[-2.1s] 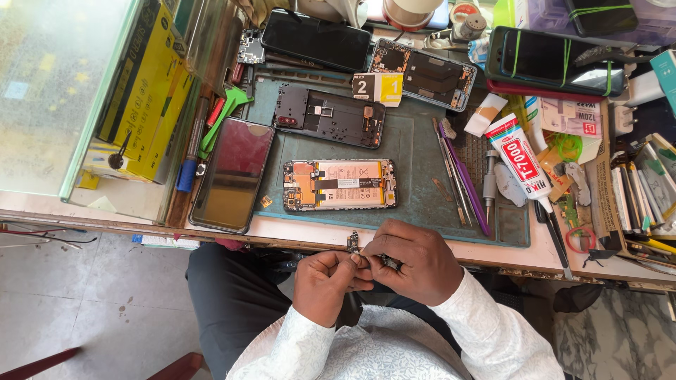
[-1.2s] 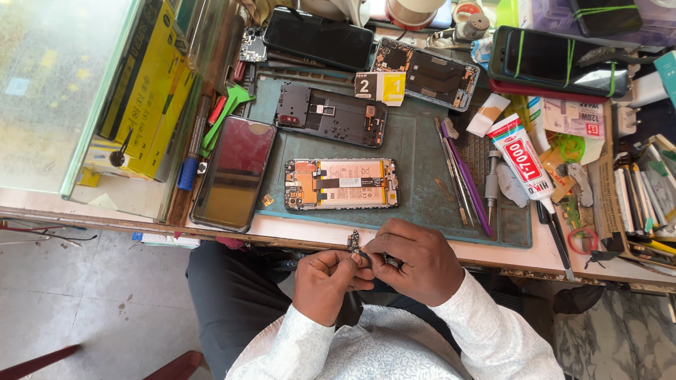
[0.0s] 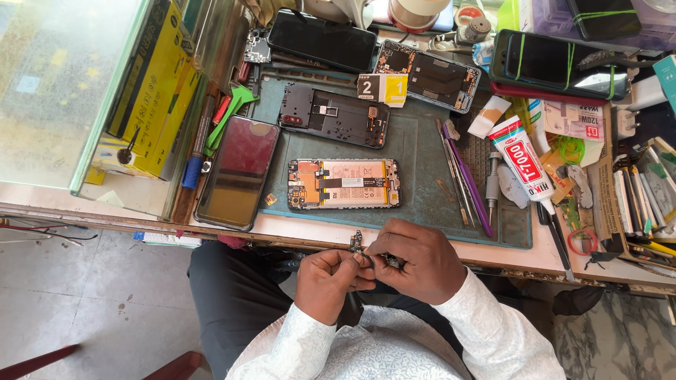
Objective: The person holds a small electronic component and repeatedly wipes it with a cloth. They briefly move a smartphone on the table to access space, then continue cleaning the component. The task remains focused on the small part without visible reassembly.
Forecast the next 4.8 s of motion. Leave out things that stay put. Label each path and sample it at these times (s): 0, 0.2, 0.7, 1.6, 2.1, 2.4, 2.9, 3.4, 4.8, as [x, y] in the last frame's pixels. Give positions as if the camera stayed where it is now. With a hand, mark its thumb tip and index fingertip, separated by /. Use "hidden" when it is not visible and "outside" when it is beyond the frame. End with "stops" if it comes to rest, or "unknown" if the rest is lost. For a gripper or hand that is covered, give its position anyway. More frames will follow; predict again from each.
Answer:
small circuit board: [357, 244] [356, 243] [371, 252] [380, 250] [379, 251] [378, 250] [379, 253] [378, 252] [371, 249]
left hand: [356, 257]/[367, 263] [356, 256]/[366, 264] [372, 266]/[376, 273] [267, 179]/[224, 125] [271, 173]/[229, 108] [270, 183]/[217, 124] [261, 177]/[192, 105] [268, 180]/[225, 119] [363, 265]/[367, 240]
right hand: [375, 261]/[375, 253] [376, 259]/[376, 251] [379, 247]/[381, 240] [387, 246]/[389, 239] [385, 247]/[388, 241] [385, 247]/[387, 242] [386, 249]/[388, 244] [384, 249]/[387, 243] [386, 245]/[385, 237]

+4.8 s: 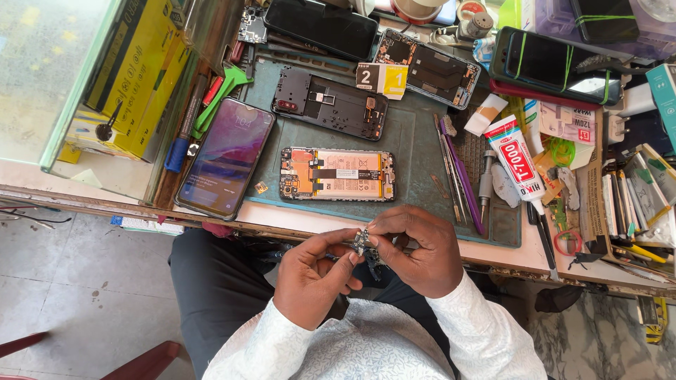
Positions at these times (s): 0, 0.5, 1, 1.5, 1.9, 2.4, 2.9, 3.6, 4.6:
left hand: [353, 259]/[357, 234] [356, 259]/[362, 233] [356, 256]/[359, 236] [352, 251]/[348, 247] [353, 248]/[347, 250] [353, 248]/[346, 248] [352, 248]/[346, 248] [355, 250]/[351, 246] [355, 256]/[352, 238]

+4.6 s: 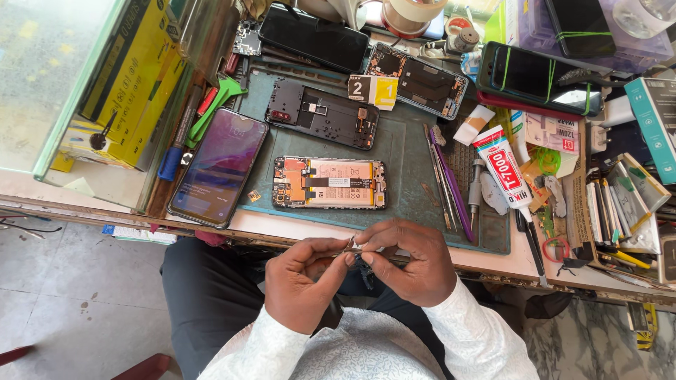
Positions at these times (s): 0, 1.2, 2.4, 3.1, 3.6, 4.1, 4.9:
small circuit board: [353, 246] [342, 250] [343, 248] [344, 249] [361, 254] [370, 230] [346, 250]
left hand: [347, 260]/[345, 243] [339, 261]/[330, 259] [346, 259]/[330, 263] [345, 260]/[330, 264] [365, 258]/[349, 254] [356, 249]/[347, 257] [342, 257]/[336, 247]
right hand: [370, 257]/[370, 249] [360, 252]/[356, 241] [356, 253]/[355, 245] [357, 254]/[357, 246] [369, 248]/[376, 246] [386, 222]/[386, 213] [366, 250]/[368, 245]

